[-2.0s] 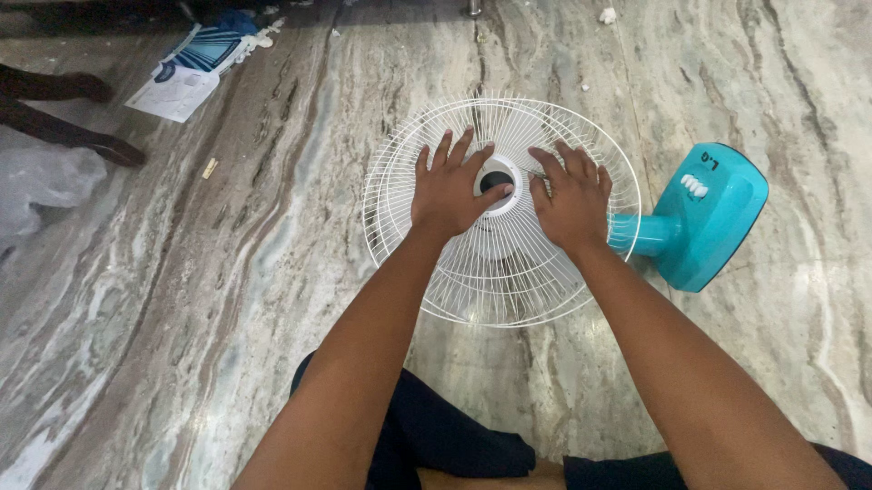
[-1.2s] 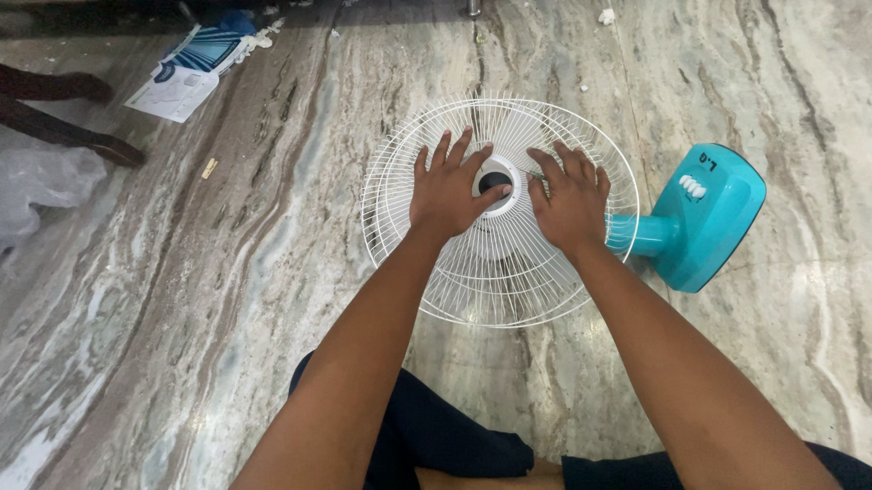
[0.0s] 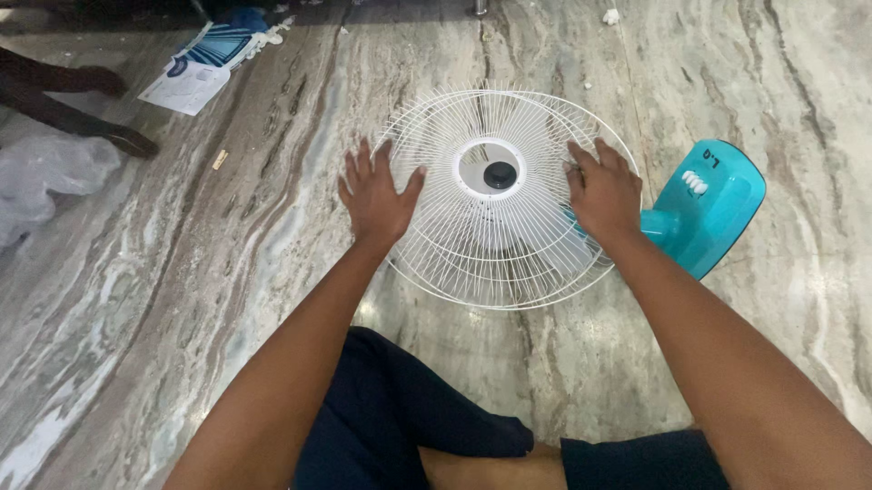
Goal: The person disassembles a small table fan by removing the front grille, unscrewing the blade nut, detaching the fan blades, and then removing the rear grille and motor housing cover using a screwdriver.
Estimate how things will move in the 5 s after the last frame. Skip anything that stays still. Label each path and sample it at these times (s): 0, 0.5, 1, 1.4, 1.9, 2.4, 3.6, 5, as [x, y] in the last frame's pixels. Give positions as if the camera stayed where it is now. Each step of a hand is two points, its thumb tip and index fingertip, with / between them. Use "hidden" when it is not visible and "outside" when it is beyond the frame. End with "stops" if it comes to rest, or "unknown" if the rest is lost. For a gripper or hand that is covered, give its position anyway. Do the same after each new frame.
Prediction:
white wire front grille: [490, 191] [496, 190] [501, 181] [541, 133] [855, 63] [853, 235] [795, 259] [795, 259]
teal table fan: [579, 222] [579, 222] [579, 222] [579, 222] [579, 222] [579, 222] [595, 160] [547, 226]
black blade nut: [500, 176] [500, 176] [500, 176] [500, 176] [500, 176] [500, 176] [597, 157] [480, 183]
small green screwdriver: [575, 169] [620, 154] [647, 150] [768, 96] [780, 187] [789, 255] hidden [486, 172]
left hand: [424, 172]/[385, 141] [416, 175]/[372, 157] [421, 159]/[376, 137] [407, 134]/[383, 108] [507, 251]/[495, 198] [425, 251]/[360, 230] [480, 1]/outside [389, 241]/[365, 238]
right hand: [569, 170]/[570, 145] [612, 145]/[609, 163] [639, 145]/[631, 158] [735, 64]/[711, 110] outside [751, 253]/[782, 251] [565, 172]/[696, 72] [475, 195]/[482, 167]

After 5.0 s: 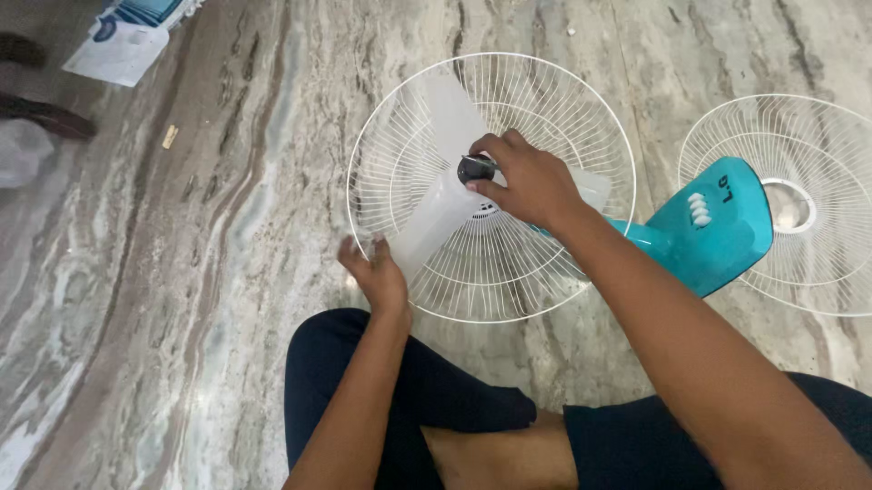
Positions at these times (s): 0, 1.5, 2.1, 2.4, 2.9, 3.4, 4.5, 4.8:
black blade nut: [476, 170] [482, 179] [481, 185] stops
small green screwdriver: [484, 162] [495, 178] [490, 174] [490, 176] [493, 179] [494, 189] [513, 208] [518, 208]
left hand: [380, 240]/[354, 236] [490, 226]/[466, 162] [493, 232]/[469, 171] [493, 232]/[466, 166] [495, 223]/[455, 163] [495, 223]/[460, 166] [481, 213]/[475, 174] [483, 211]/[467, 165]
right hand: [473, 188]/[478, 156] [466, 181]/[487, 171] [470, 192]/[486, 176] [472, 195]/[486, 176] [467, 188]/[485, 173] [465, 183]/[491, 176] [489, 183]/[493, 174] [496, 182]/[506, 197]

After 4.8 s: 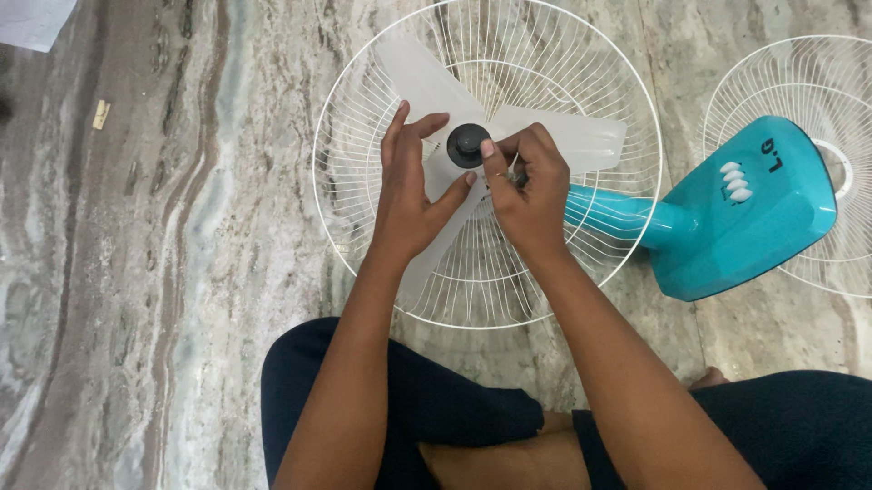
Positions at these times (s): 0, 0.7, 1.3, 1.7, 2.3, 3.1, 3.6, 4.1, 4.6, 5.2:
right hand: [486, 143]/[499, 161] [502, 164]/[493, 148] [501, 168]/[488, 145] [495, 175]/[484, 155] [499, 169]/[486, 151] [500, 170]/[492, 140] [501, 172]/[489, 139] [500, 170]/[488, 138] [502, 172]/[488, 141] [501, 171]/[489, 146]

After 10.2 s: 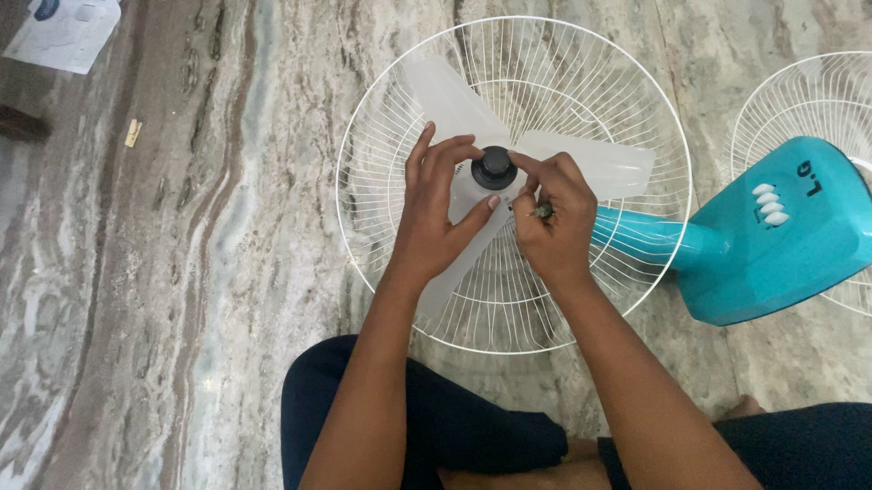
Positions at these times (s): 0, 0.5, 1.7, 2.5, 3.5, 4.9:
small green screwdriver: [542, 210] [542, 209] [542, 202] [547, 191] [546, 196] [542, 189]
left hand: [495, 203]/[482, 151] [496, 202]/[485, 149] [501, 193]/[490, 137] [495, 188]/[490, 140] [497, 190]/[488, 143] [500, 185]/[492, 124]

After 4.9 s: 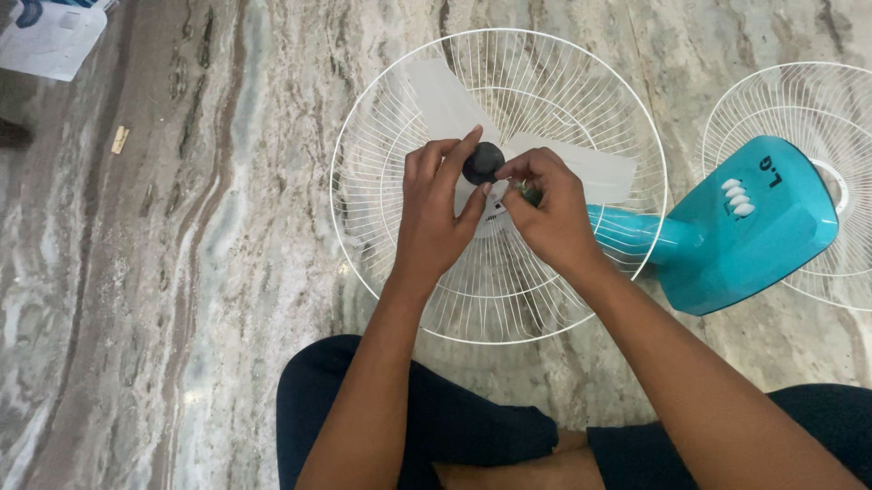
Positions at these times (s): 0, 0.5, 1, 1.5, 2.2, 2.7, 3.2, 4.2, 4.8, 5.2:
small green screwdriver: [527, 192] [514, 182] [520, 173] [508, 181] [505, 176] [523, 173] [545, 192] stops
left hand: [487, 188]/[479, 130] [483, 194]/[474, 125] [483, 200]/[467, 125] [484, 199]/[464, 123] [485, 196]/[463, 119] [480, 179]/[458, 117] [470, 166]/[452, 129] [489, 179]/[468, 143] [484, 177]/[461, 139] [490, 183]/[464, 137]
right hand: [507, 189]/[504, 170] [490, 179]/[491, 143] [483, 177]/[496, 151] [489, 190]/[479, 143] [493, 186]/[481, 144] [485, 161]/[507, 142] [513, 158]/[510, 151] [515, 186]/[500, 163] [520, 188]/[506, 168] [520, 190]/[501, 162]

